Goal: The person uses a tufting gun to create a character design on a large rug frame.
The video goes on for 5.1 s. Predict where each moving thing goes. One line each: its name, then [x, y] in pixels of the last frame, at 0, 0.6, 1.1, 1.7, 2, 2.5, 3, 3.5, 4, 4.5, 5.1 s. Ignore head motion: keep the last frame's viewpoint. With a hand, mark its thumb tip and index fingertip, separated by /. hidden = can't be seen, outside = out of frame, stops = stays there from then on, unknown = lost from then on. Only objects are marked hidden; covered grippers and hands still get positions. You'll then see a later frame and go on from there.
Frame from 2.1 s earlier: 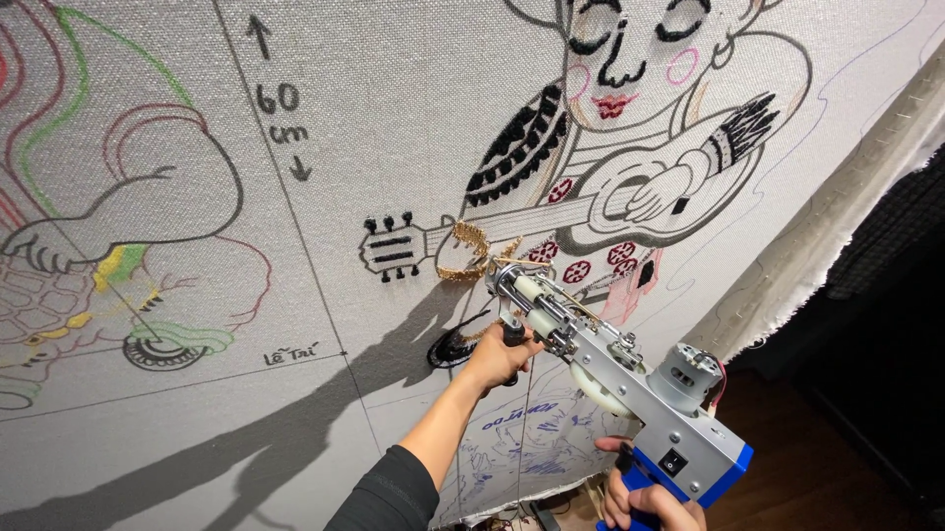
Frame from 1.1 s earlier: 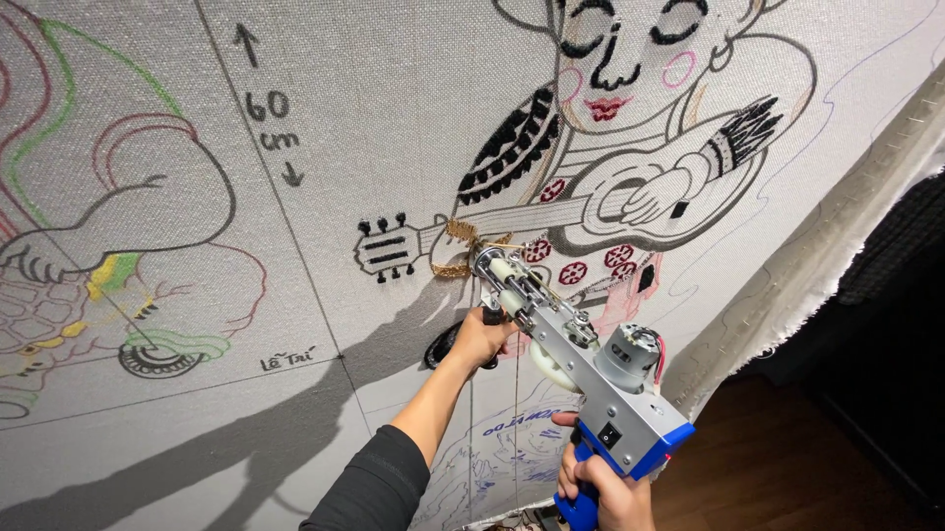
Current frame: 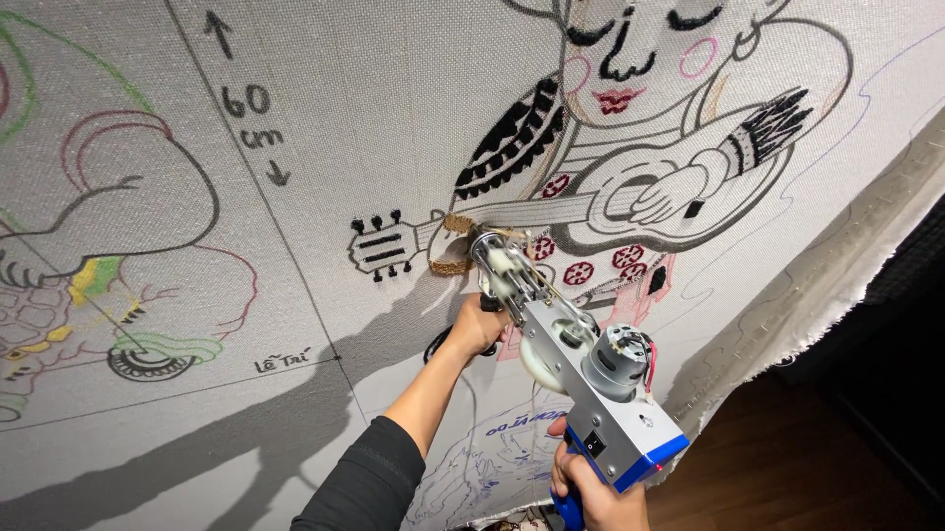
silver and blue tufting gun: [576, 369] [643, 393] [585, 414] [438, 406] [418, 405] [405, 400] [410, 412] [417, 418] [413, 427] [422, 433] [425, 437]
left hand: [514, 311]/[509, 320] [544, 340]/[543, 349] [481, 371]/[478, 395] [362, 420]/[365, 431] [354, 428]/[358, 434] [345, 432]/[350, 436] [342, 439]/[348, 436] [347, 448]/[349, 442] [344, 443]/[346, 443] [351, 441]/[354, 450] [351, 442]/[353, 448]
right hand: [565, 460]/[561, 434] [659, 492]/[628, 442] [753, 510]/[638, 473] [464, 328]/[494, 265] [457, 325]/[473, 285] [478, 286]/[485, 279] [480, 273]/[484, 276] [480, 269]/[485, 272] [481, 284]/[489, 281] [481, 282]/[485, 285] [480, 267]/[484, 269]

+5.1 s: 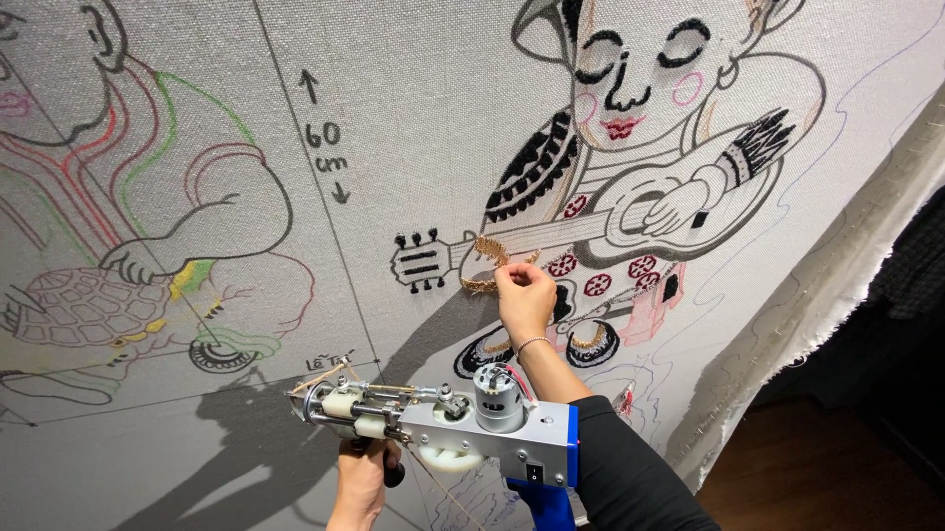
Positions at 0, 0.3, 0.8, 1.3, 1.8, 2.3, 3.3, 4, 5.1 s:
silver and blue tufting gun: [452, 428] [453, 428] [464, 431] [454, 431] [456, 432] [452, 428] [462, 432] [457, 432] [510, 392]
left hand: [385, 430]/[387, 435] [387, 427]/[390, 432] [394, 425]/[397, 434] [391, 428]/[396, 436] [390, 427]/[396, 438] [390, 432]/[394, 435] [393, 432]/[397, 432] [389, 437]/[394, 438] [430, 390]/[431, 406]
right hand: [501, 268]/[505, 270] [500, 298]/[506, 303] [505, 267]/[509, 269] [500, 292]/[506, 293] [482, 307]/[483, 307] [505, 287]/[511, 275] [508, 289]/[508, 284] [476, 289]/[483, 292] [659, 399]/[572, 397]

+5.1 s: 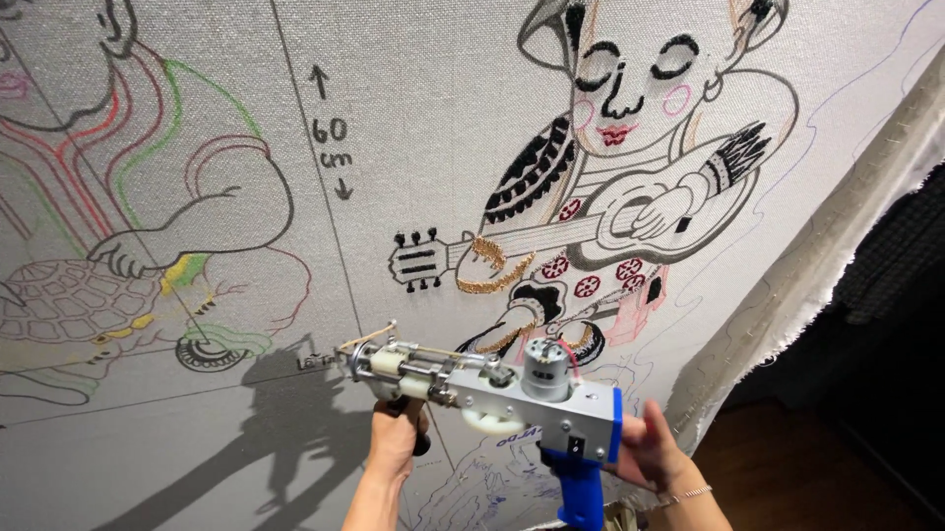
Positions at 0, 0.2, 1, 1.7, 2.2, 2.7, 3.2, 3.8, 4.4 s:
silver and blue tufting gun: [499, 395] [559, 375] [649, 387] [645, 372] [604, 362] [581, 370] [583, 359] [647, 386] [678, 400]
left hand: [421, 394]/[421, 410] [470, 367]/[473, 372] [557, 341]/[560, 348] [557, 335]/[557, 341] [548, 321]/[541, 328] [530, 316]/[530, 321] [534, 307]/[530, 313] [563, 334]/[559, 335] [580, 333]/[571, 327]
right hand: [646, 396]/[563, 397] [613, 445]/[593, 430] [655, 467]/[641, 451] [645, 448]/[631, 434] [596, 435]/[598, 425] [562, 431]/[567, 418] [564, 423]/[569, 412] [637, 473]/[633, 436] [671, 486]/[658, 446]

